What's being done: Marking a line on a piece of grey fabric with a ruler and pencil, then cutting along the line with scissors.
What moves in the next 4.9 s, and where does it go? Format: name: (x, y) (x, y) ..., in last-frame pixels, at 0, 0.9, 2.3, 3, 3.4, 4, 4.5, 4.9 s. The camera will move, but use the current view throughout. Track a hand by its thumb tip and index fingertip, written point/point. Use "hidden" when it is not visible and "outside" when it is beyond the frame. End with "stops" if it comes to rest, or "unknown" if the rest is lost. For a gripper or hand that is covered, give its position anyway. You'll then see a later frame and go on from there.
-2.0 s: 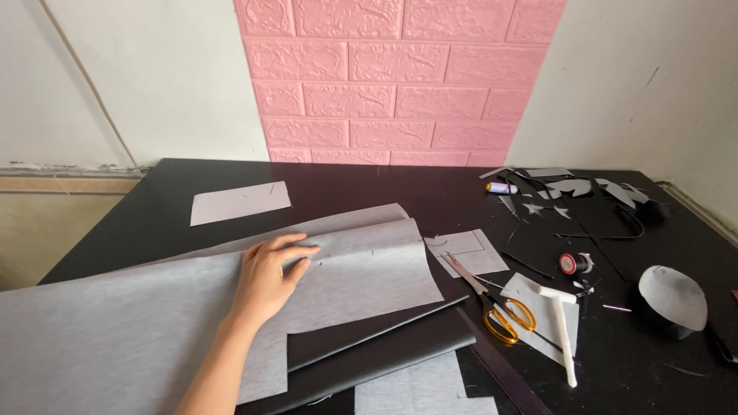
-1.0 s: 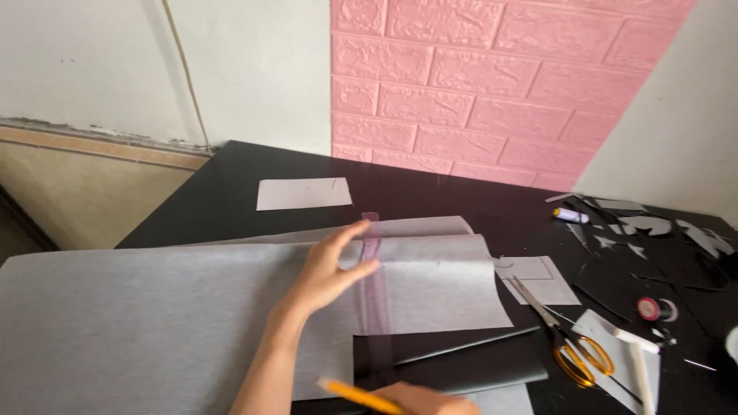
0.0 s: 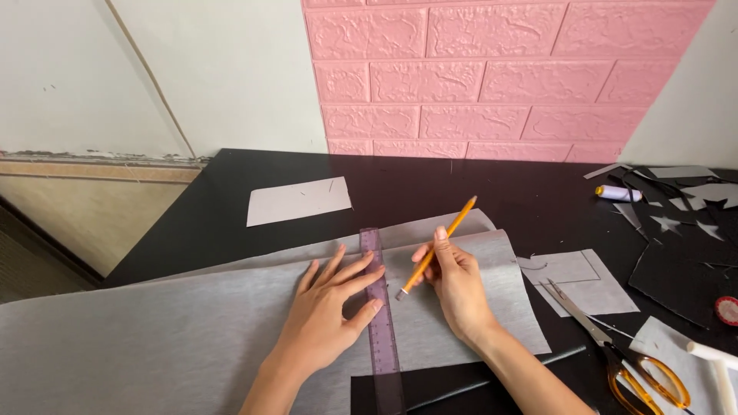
yellow-orange pencil: (437, 248) (468, 235) (447, 251) (441, 254) (447, 250) (445, 253) (444, 261) (440, 258)
right hand: (441, 231)/(414, 265) (443, 250)/(415, 230) (415, 259)/(405, 271) (406, 271)/(404, 282) (415, 262)/(405, 276) (410, 267)/(404, 280) (405, 272)/(404, 290) (404, 271)/(403, 290)

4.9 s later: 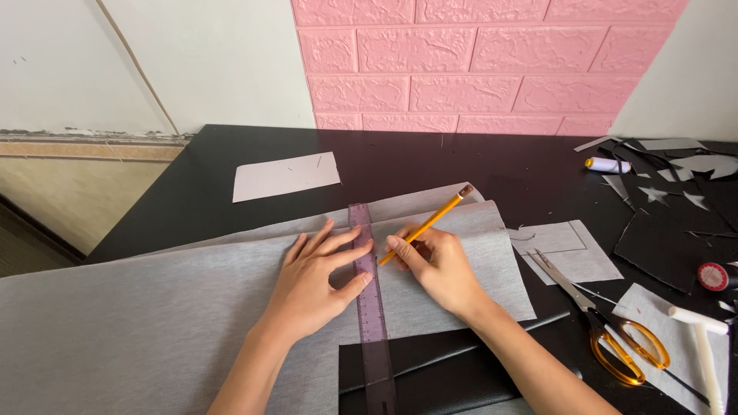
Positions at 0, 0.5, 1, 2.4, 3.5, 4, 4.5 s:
yellow-orange pencil: (426, 225) (425, 224) (420, 230) (426, 221) (431, 220) (420, 241) (405, 251)
left hand: (366, 278)/(371, 251) (366, 277)/(372, 250) (367, 278)/(371, 251) (368, 277)/(372, 251) (368, 273)/(374, 249) (369, 278)/(358, 232) (367, 284)/(369, 240)
right hand: (390, 238)/(389, 257) (388, 237)/(388, 249) (383, 241)/(386, 250) (388, 235)/(388, 249) (395, 232)/(394, 248) (405, 219)/(388, 220) (389, 230)/(376, 230)

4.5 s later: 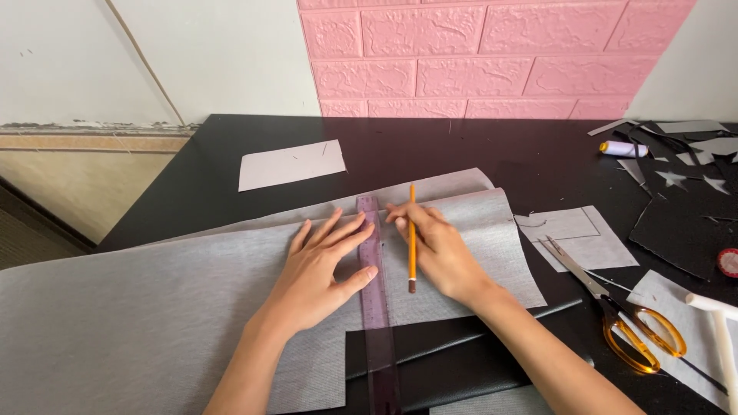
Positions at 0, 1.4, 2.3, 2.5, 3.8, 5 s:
yellow-orange pencil: (412, 237) (408, 243) (410, 241) (410, 240) (410, 240) (449, 203)
right hand: (395, 216)/(382, 217) (392, 225)/(389, 235) (394, 223)/(390, 233) (393, 223)/(389, 233) (394, 221)/(388, 234) (415, 199)/(397, 221)

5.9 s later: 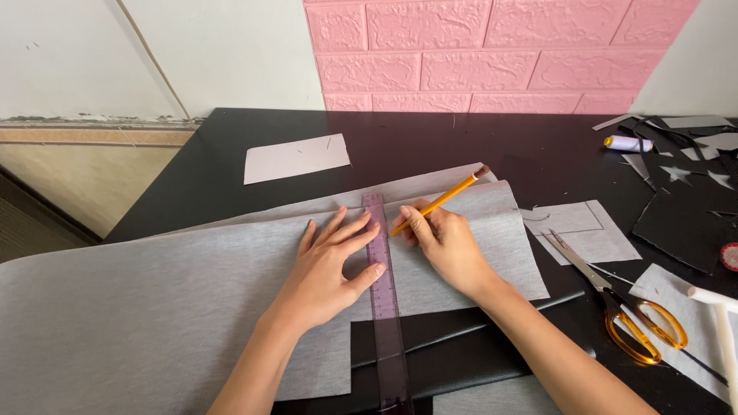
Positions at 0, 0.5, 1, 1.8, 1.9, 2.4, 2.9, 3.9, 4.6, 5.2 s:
yellow-orange pencil: (439, 201) (441, 200) (442, 197) (440, 196) (436, 198) (434, 198) (424, 204) (404, 233) (434, 196) (403, 224)
right hand: (402, 209)/(398, 232) (405, 208)/(399, 231) (406, 207)/(399, 232) (406, 205)/(399, 232) (406, 205)/(399, 235) (403, 209)/(396, 237) (400, 213)/(397, 247) (376, 258)/(386, 281) (406, 205)/(395, 233) (380, 239)/(386, 272)

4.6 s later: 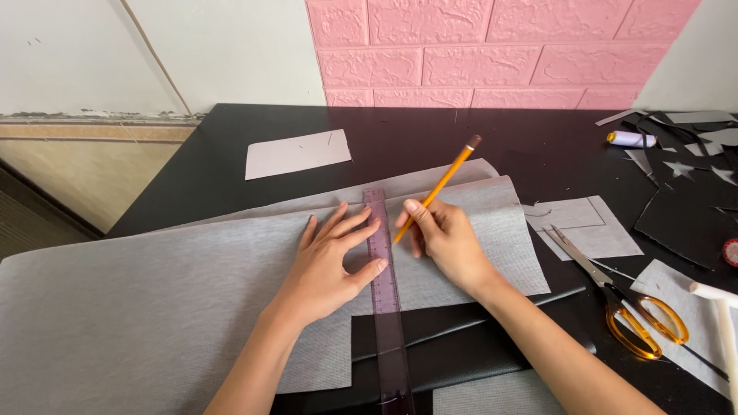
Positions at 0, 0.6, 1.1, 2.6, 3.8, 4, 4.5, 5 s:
translucent purple ruler: (385, 293) (384, 293) (384, 291) (380, 248) (422, 212) stops
yellow-orange pencil: (436, 191) (404, 219) (433, 203) (549, 191) (510, 168) stops
left hand: (380, 266)/(380, 224) (382, 264)/(379, 223) (382, 265)/(380, 223) (395, 239)/(386, 201) (414, 218)/(437, 203) (407, 222)/(429, 205) (409, 217)/(432, 205) (409, 216)/(433, 207)
right hand: (407, 200)/(396, 228) (381, 234)/(387, 267) (407, 206)/(400, 236) (526, 172)/(493, 181) (492, 165)/(469, 193) stops

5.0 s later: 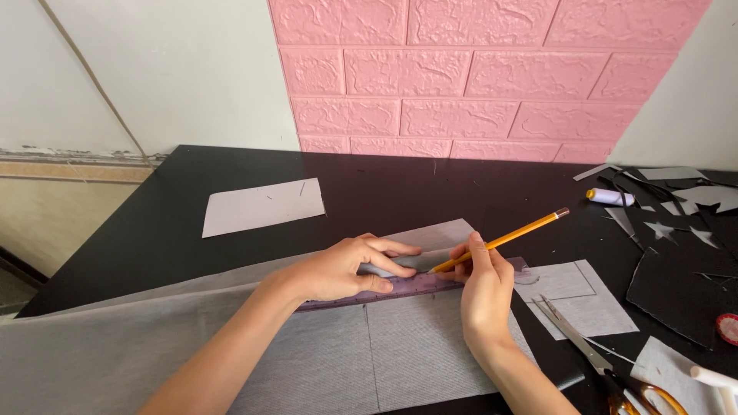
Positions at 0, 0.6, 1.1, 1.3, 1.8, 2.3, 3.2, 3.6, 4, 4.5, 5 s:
yellow-orange pencil: (498, 241) (547, 245) (536, 239) (536, 237) (546, 242) (558, 247) (553, 244) stops
right hand: (477, 235)/(450, 261) (528, 231)/(498, 248) (516, 227)/(484, 246) (516, 227)/(484, 246) (531, 229)/(497, 248) (543, 232)/(507, 248) (539, 231)/(504, 247) stops

